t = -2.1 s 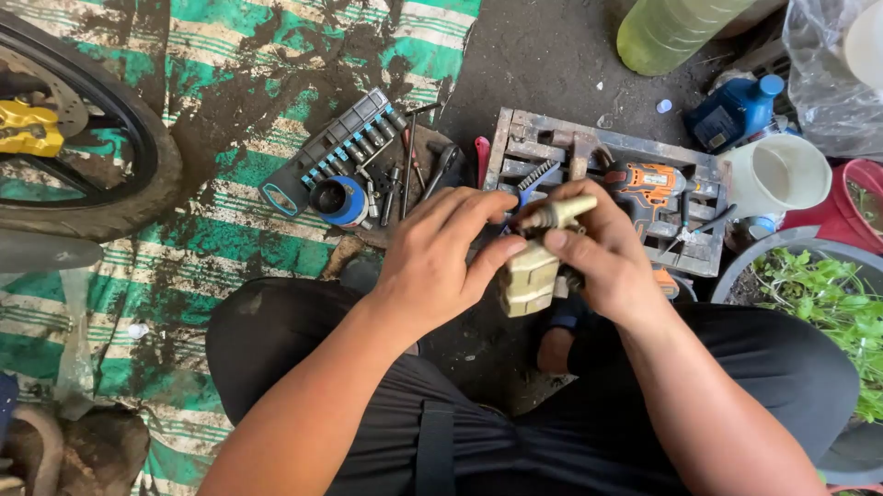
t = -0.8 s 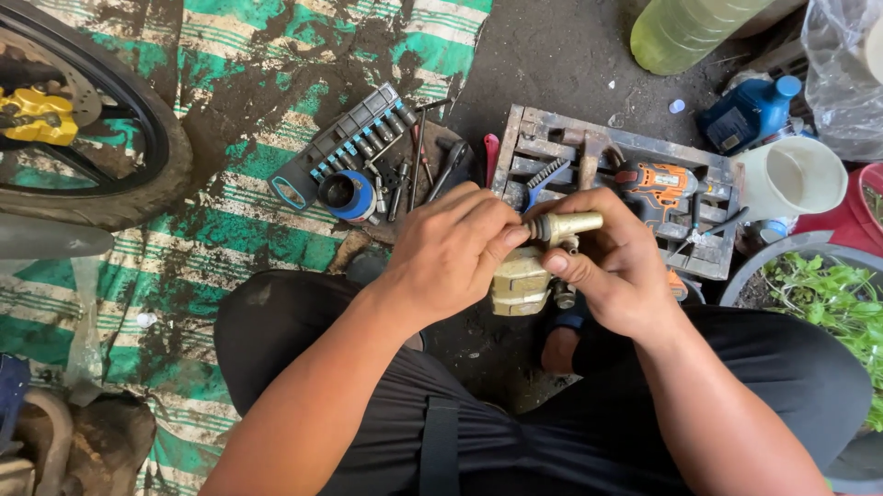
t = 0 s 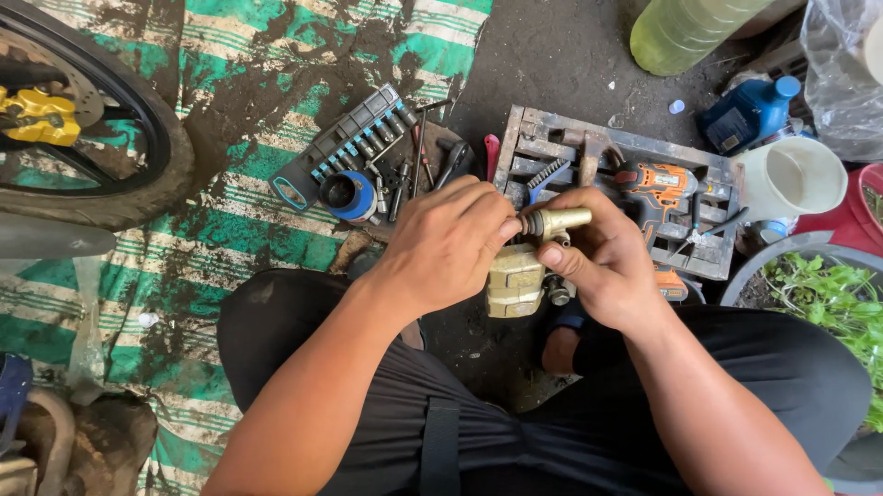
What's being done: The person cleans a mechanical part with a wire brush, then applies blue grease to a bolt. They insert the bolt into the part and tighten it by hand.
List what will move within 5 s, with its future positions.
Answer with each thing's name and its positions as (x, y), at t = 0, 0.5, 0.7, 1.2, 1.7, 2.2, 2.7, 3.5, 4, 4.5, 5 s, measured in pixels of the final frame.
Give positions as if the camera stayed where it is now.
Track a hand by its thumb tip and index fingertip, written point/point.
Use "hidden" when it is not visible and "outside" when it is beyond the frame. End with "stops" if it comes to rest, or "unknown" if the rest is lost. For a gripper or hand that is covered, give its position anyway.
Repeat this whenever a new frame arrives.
gold metal brake caliper: (526, 265) (525, 265) (528, 267) (530, 273) (530, 279) (523, 277) (521, 279) (525, 277) hidden hidden (650, 196)
metal slide pin bolt: hidden hidden (509, 226) (515, 234) (512, 239) (515, 235) (514, 233) (514, 225) (489, 196) (428, 135) (494, 144)
left hand: (514, 217)/(502, 230) (510, 214)/(498, 231) (512, 221)/(500, 221) (519, 226)/(499, 235) (522, 243)/(503, 241) (511, 231)/(489, 243) (513, 232)/(491, 232) (502, 215)/(476, 238) (460, 174)/(449, 217) (404, 134)/(417, 167) (482, 160)/(479, 163)
right hand: (542, 252)/(546, 221) (544, 252)/(544, 219) (539, 253)/(541, 218) (535, 267)/(537, 225) (529, 257)/(524, 226) (527, 264)/(525, 220) (534, 260)/(528, 220) (532, 249)/(534, 219) (581, 202)/(586, 177) (576, 198)/(583, 175) (664, 165)/(670, 143)

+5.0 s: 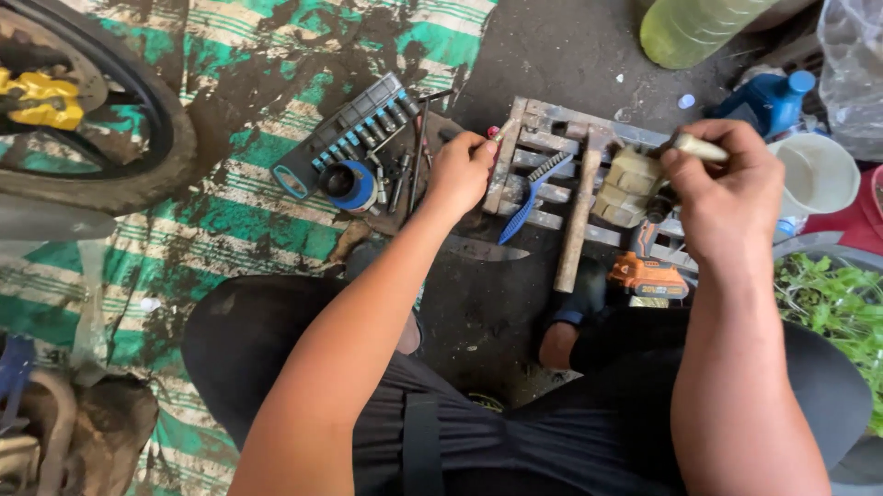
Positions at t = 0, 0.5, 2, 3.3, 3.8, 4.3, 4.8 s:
gold metal brake caliper: (637, 186) (549, 160) (532, 152) stops
metal slide pin bolt: (502, 131) (492, 121) (513, 103) (504, 121) (515, 131) (544, 170) (528, 155)
blue-handled wire brush: (531, 194) (531, 194) (565, 198) (490, 157) (520, 170) hidden hidden
left hand: (489, 147)/(486, 151) (466, 124)/(470, 161) (487, 113)/(496, 141) (479, 123)/(488, 150) (491, 135)/(495, 162) (529, 181)/(525, 191) (516, 164)/(519, 178)
right hand: (676, 158)/(684, 136) (546, 151)/(558, 146) (545, 207)/(575, 207) (524, 202)/(523, 229) (534, 204)/(534, 226) (570, 163)/(571, 158) (584, 158)/(557, 181)

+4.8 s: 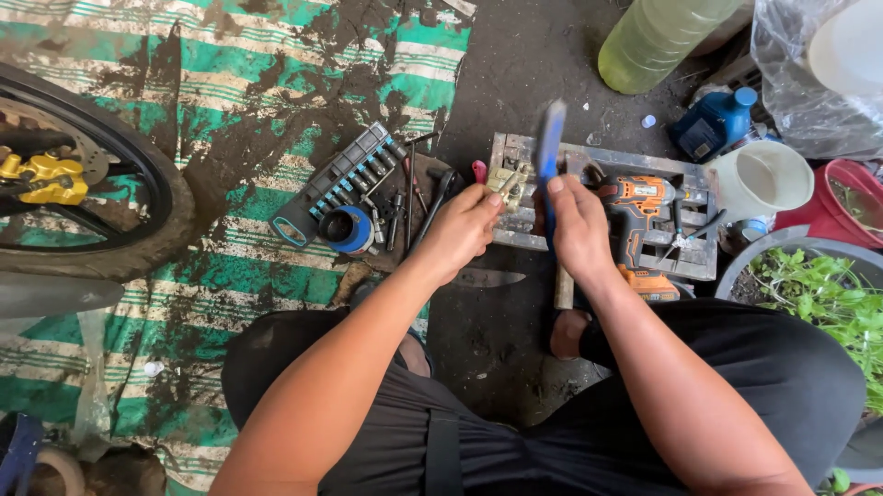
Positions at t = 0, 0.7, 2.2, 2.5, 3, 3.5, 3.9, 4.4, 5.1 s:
metal slide pin bolt: (506, 185) (495, 170) (497, 176) (503, 175) (501, 178) (514, 189) (526, 202) (495, 176) (497, 177)
blue-handled wire brush: (548, 165) (521, 197) (529, 196) (518, 201) (559, 185) (580, 168) (578, 171) (513, 205) (528, 199)
left hand: (497, 194)/(502, 206) (487, 181)/(490, 187) (487, 188)/(491, 197) (491, 188)/(496, 195) (489, 188)/(492, 199) (496, 190)/(509, 214) (516, 204)/(518, 231) (483, 184)/(489, 193) (482, 182)/(486, 198)
right hand: (557, 181)/(536, 204) (532, 208)/(528, 237) (536, 212)/(530, 240) (527, 219)/(527, 242) (562, 197)/(545, 228) (554, 185)/(550, 178) (547, 198)/(542, 188) (518, 223)/(515, 247) (533, 217)/(527, 243)

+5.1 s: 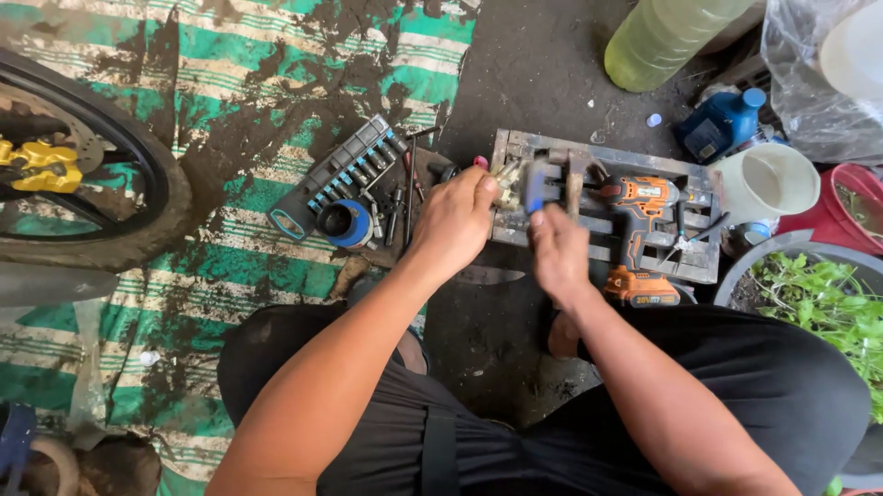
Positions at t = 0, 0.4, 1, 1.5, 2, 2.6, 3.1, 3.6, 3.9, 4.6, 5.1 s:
metal slide pin bolt: (504, 174) (507, 172) (499, 174) (515, 198) (512, 181) (501, 170) (504, 175) (513, 186) (518, 198) (490, 175) (502, 180)
blue-handled wire brush: (534, 197) (535, 195) (524, 187) (562, 170) (609, 160) (524, 198) (568, 172) (577, 163) (573, 165) (541, 177) (521, 189)
left hand: (489, 179)/(492, 194) (488, 180)/(493, 198) (497, 182)/(500, 199) (496, 194)/(506, 225) (496, 188)/(497, 205) (485, 178)/(491, 196) (489, 180)/(492, 205) (491, 188)/(503, 219) (501, 199)/(508, 224) (473, 173)/(479, 201) (491, 177)/(494, 201)
right hand: (539, 215)/(532, 241) (538, 213)/(533, 235) (525, 202)/(522, 221) (535, 197)/(531, 184) (612, 174)/(560, 194) (525, 215)/(522, 236) (565, 188)/(539, 219) (546, 186)/(545, 171) (540, 189)/(540, 184) (539, 198)/(526, 227) (518, 210)/(520, 228)

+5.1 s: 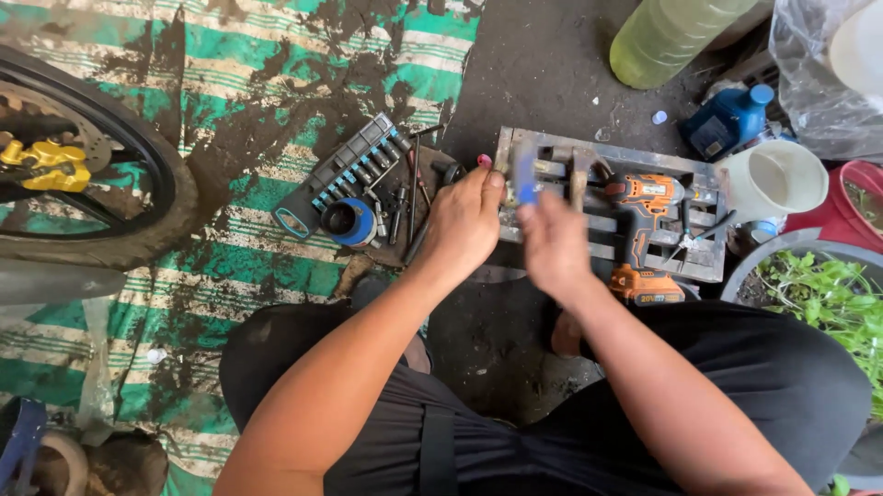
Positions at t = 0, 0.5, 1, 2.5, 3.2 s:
metal slide pin bolt: (506, 176) (535, 193) (529, 208) (498, 177) (494, 178)
blue-handled wire brush: (526, 186) (586, 173) (560, 174) (526, 193) (505, 213)
left hand: (496, 174)/(498, 198) (518, 185)/(526, 214) (530, 212)/(541, 188) (490, 186)/(490, 195) (488, 179)/(494, 196)
right hand: (523, 207)/(525, 225) (554, 194)/(550, 191) (537, 197)/(537, 203) (532, 211)/(530, 237) (516, 231)/(515, 249)

